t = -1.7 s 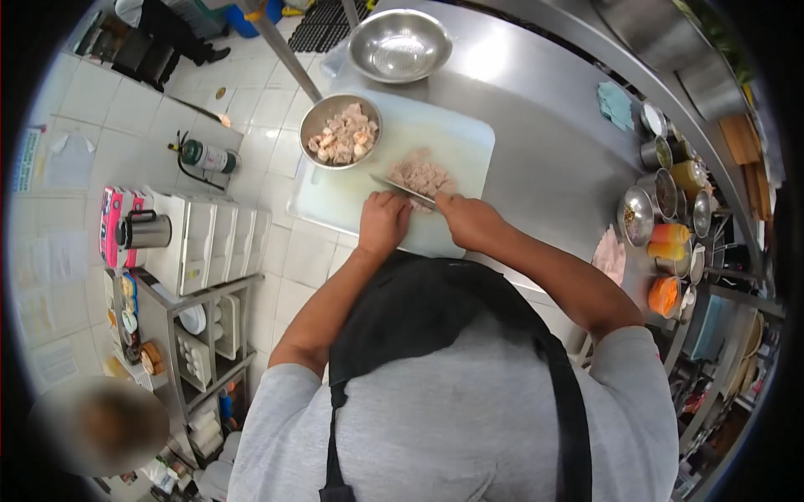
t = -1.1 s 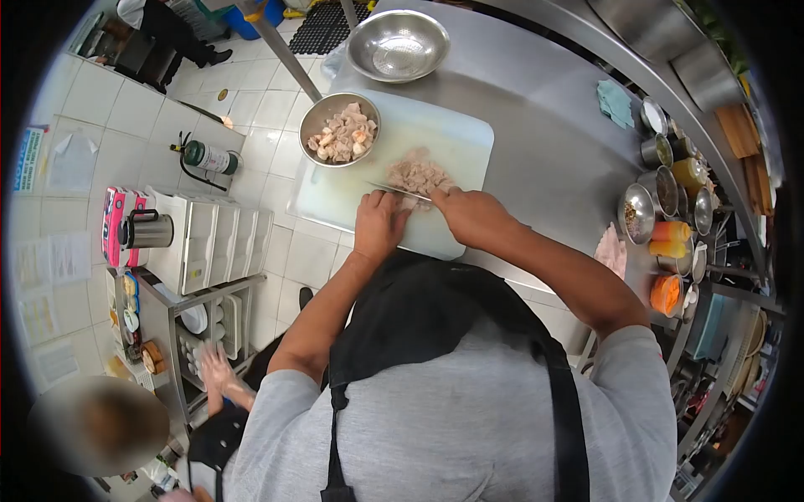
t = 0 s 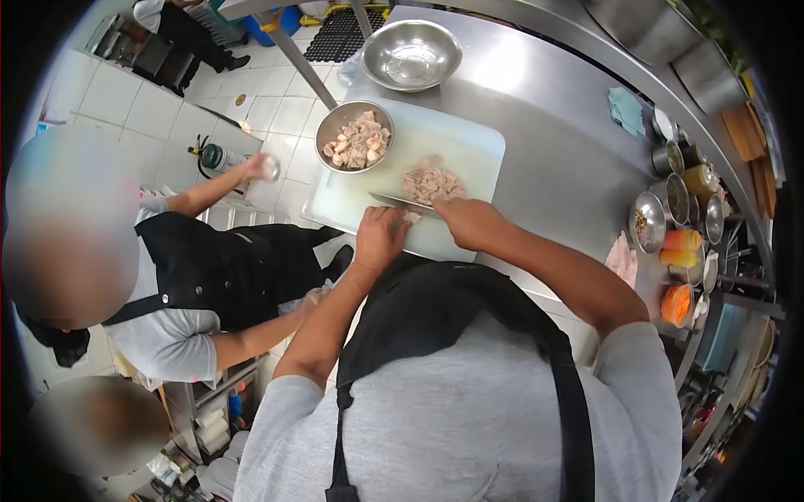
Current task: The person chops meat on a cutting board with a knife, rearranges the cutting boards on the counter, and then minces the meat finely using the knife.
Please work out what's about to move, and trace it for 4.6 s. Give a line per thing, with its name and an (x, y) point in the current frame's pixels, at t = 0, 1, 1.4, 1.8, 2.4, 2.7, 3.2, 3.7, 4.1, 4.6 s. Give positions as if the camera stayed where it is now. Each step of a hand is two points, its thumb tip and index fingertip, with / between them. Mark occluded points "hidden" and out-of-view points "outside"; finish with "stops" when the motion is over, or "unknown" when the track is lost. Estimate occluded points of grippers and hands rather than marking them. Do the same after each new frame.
steel cleaver knife: (411, 203) (417, 216) (467, 167) (466, 176) (452, 167) (450, 168) (446, 168) (446, 176) (451, 183) (448, 191)
pile of chopped meat: (432, 183) (432, 183) (437, 182) (443, 186) (445, 184) (443, 185) (449, 186) (444, 177) (439, 173) (433, 173)
left hand: (406, 225)/(401, 214) (400, 229)/(399, 224) (424, 178)/(422, 170) (433, 168)/(435, 166) (432, 170)/(433, 169) (430, 172)/(431, 171) (438, 184)/(439, 180) (447, 200)/(449, 194) (444, 202)/(446, 197) (441, 209)/(443, 201)
right hand: (455, 221)/(448, 215) (463, 232)/(454, 222) (494, 200)/(497, 187) (498, 209)/(497, 194) (491, 197)/(485, 185) (490, 200)/(482, 186) (483, 200)/(477, 186) (486, 206)/(480, 194) (490, 210)/(486, 201) (487, 224)/(482, 212)

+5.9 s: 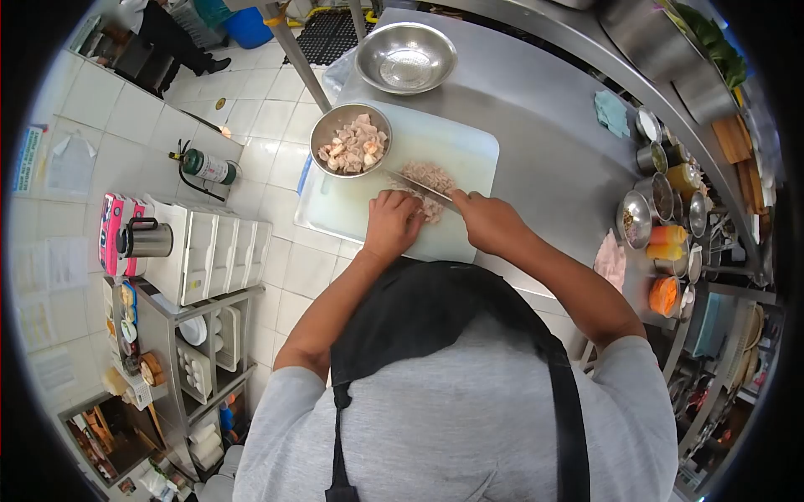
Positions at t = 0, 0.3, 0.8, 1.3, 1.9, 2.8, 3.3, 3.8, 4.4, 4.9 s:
steel cleaver knife: (430, 191) (427, 196) (427, 207) (453, 186) (446, 196) (447, 202) (447, 200) (463, 212) (555, 213) (559, 220)
left hand: (420, 218)/(420, 206) (420, 217)/(419, 207) (416, 223)/(415, 216) (424, 201)/(429, 194) (426, 204)/(426, 198) (424, 207)/(424, 204) (417, 202)/(421, 197) (443, 234)/(441, 195) (346, 195)/(338, 186) (304, 164)/(303, 162)
right hand: (474, 218)/(463, 204) (471, 223)/(460, 207) (468, 236)/(458, 220) (491, 220)/(486, 205) (486, 227)/(481, 216) (483, 235)/(477, 222) (484, 226)/(475, 212) (485, 223)/(481, 216) (564, 247)/(568, 245) (539, 245)/(546, 238)

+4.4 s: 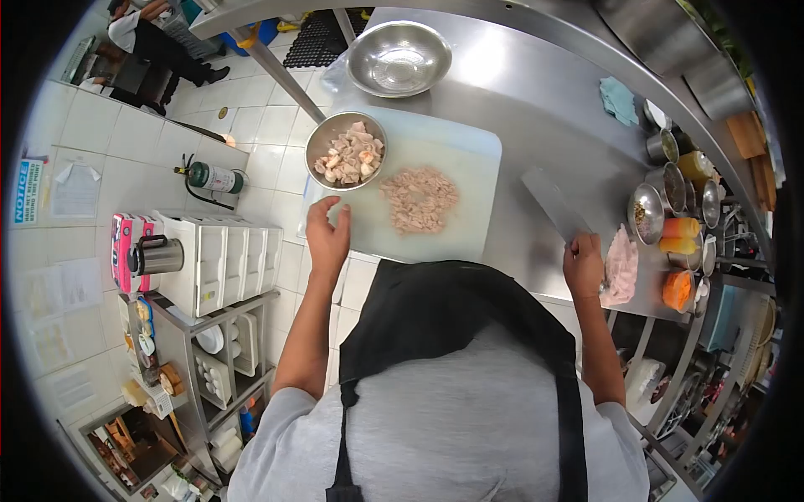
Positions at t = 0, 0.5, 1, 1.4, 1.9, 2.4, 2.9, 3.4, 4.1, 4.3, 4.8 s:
steel cleaver knife: (562, 213) (566, 220) (573, 248) stops
white cutting board with handle slot: (401, 195) (401, 195) (401, 195) (401, 195) (401, 195) (405, 197) (381, 207) (380, 210) (358, 208) (353, 209) (333, 200)
steel bowl of meat chunks: (345, 152) (345, 152) (389, 157) (536, 224) stops
pile of chopped meat: (420, 200) (420, 200) (420, 200) (420, 200) (420, 200) (420, 200) (397, 200) (397, 202) (383, 198) (387, 197) (407, 196)
left hand: (345, 208)/(336, 199) (302, 178)/(301, 174) (359, 165)/(364, 153) (513, 219)/(512, 201) (418, 242)/(403, 197) (323, 196)/(315, 187) (305, 200)/(310, 196) (307, 197)/(323, 192) (287, 201)/(308, 191) (284, 200)/(306, 188) (260, 176)/(287, 162)
right hand: (572, 248)/(577, 246) (546, 247)/(554, 239) (513, 258)/(520, 253) (554, 247)/(557, 253) (536, 270)/(541, 267) (456, 262)/(476, 235) (378, 234)/(408, 180) (373, 250)/(393, 195) (354, 220)/(353, 188) (356, 214)/(353, 193) (403, 187)/(405, 179)

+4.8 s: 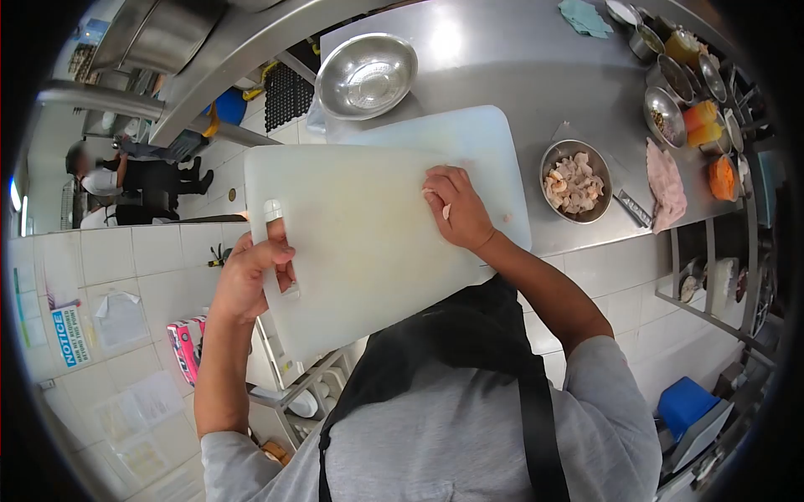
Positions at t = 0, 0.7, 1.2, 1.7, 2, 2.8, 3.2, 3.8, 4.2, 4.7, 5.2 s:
steel cleaver knife: (614, 188) (614, 188) (614, 188) (614, 188) (614, 188) (614, 188) (614, 188) (614, 188) (614, 188) (610, 177) (629, 169)
white cutting board with handle slot: (367, 238) (324, 253) (311, 261) (285, 259) (302, 244) (654, 254) (701, 288) (672, 227) (655, 196) (670, 190) (670, 190)
pile of chopped meat: (436, 202) (459, 189) stops
pink cloth: (665, 186) (665, 186) (665, 186) (665, 186) (665, 186) (670, 182) (673, 181) (640, 167) (614, 138) (614, 121) (614, 121)
small steel bowl of chopped onion and chili: (663, 118) (663, 118) (663, 118) (663, 118) (663, 118) (663, 118) (663, 118) (664, 117) (616, 83) (570, 78) (569, 77)
left hand: (283, 249)/(304, 225) (237, 273)/(257, 250) (238, 282)/(259, 263) (203, 285)/(220, 260) (191, 300)/(207, 267) (675, 164)/(670, 161) (668, 221)/(677, 204) (657, 126)/(644, 131) (592, 87)/(592, 96) (545, 86)/(535, 96) (510, 218)/(488, 170)
right hand: (428, 197)/(427, 189) (280, 281)/(257, 255) (446, 154)/(448, 129) (359, 273)/(353, 230) (495, 218)/(505, 192) (693, 338)/(689, 324) (712, 343)/(707, 331) (707, 269)/(695, 261) (688, 243)/(669, 251) (641, 216)/(640, 194) (651, 210)/(652, 196)

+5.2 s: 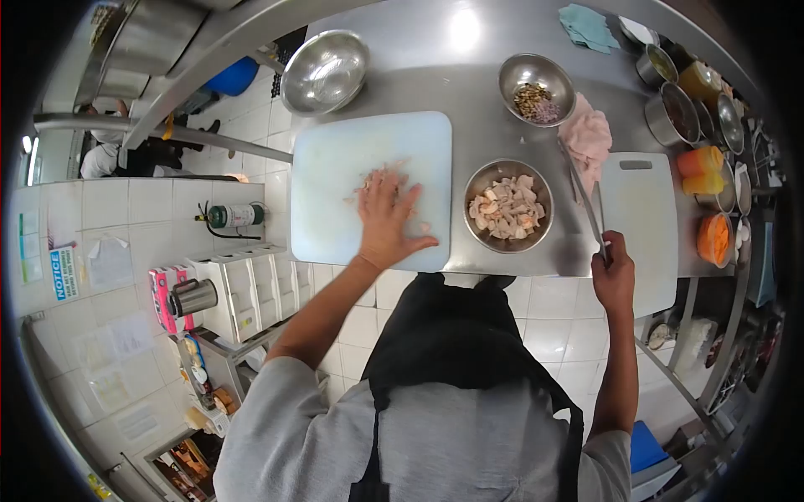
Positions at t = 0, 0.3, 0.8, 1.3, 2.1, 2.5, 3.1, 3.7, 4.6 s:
steel cleaver knife: (584, 203) (510, 217) (438, 191) (427, 189) (411, 183) (407, 180) (410, 185) (410, 191) (405, 191)
pile of chopped meat: (387, 191) (397, 193) (394, 199) (403, 194) stops
left hand: (428, 230)/(409, 180) (414, 214)/(382, 166) (391, 241)/(380, 181) (400, 201)/(398, 176) (401, 199)/(399, 182) (401, 198)/(400, 183) (406, 203)/(400, 189) (401, 201)/(400, 197) (397, 203)/(397, 199)
right hand: (599, 255)/(605, 240) (520, 268)/(526, 260) (450, 243)/(459, 233) (447, 240)/(449, 228) (433, 231)/(437, 222) (429, 230)/(430, 218) (434, 235)/(436, 223) (432, 242)/(434, 230) (427, 242)/(427, 228)

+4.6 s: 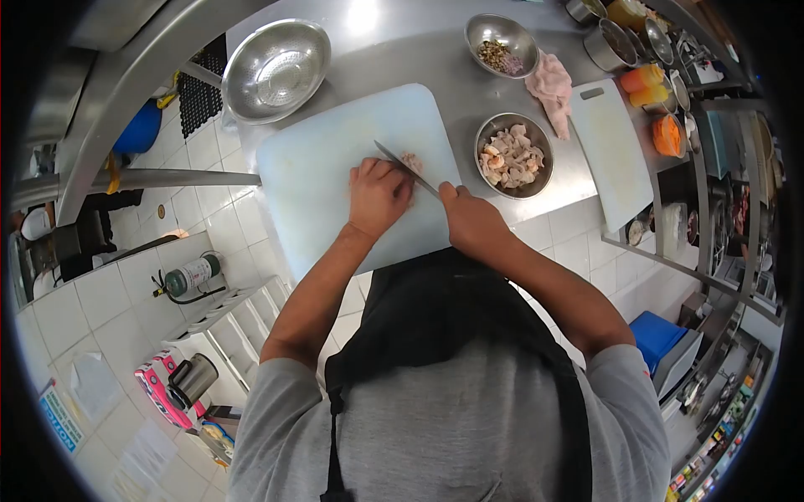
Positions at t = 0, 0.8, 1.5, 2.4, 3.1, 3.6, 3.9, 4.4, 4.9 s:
steel cleaver knife: (410, 171) (390, 167) (385, 171) (379, 177) (376, 178) (376, 182) (373, 184) (368, 179) (383, 191)
pile of chopped meat: (407, 172) (398, 181) (399, 185) (394, 181) stops
left hand: (406, 185)/(405, 181) (388, 186)/(378, 170) (383, 187)/(382, 184) (384, 203)/(378, 191) (386, 207)/(383, 197) (378, 205)/(373, 195) (370, 202)/(361, 191) (380, 205)/(373, 196) (385, 210)/(379, 202)
right hand: (456, 214)/(452, 200) (440, 207)/(433, 190) (440, 210)/(430, 194) (430, 216)/(423, 198) (429, 215)/(421, 198) (423, 222)/(418, 207) (422, 223)/(415, 206) (421, 215)/(410, 196) (429, 231)/(423, 215)

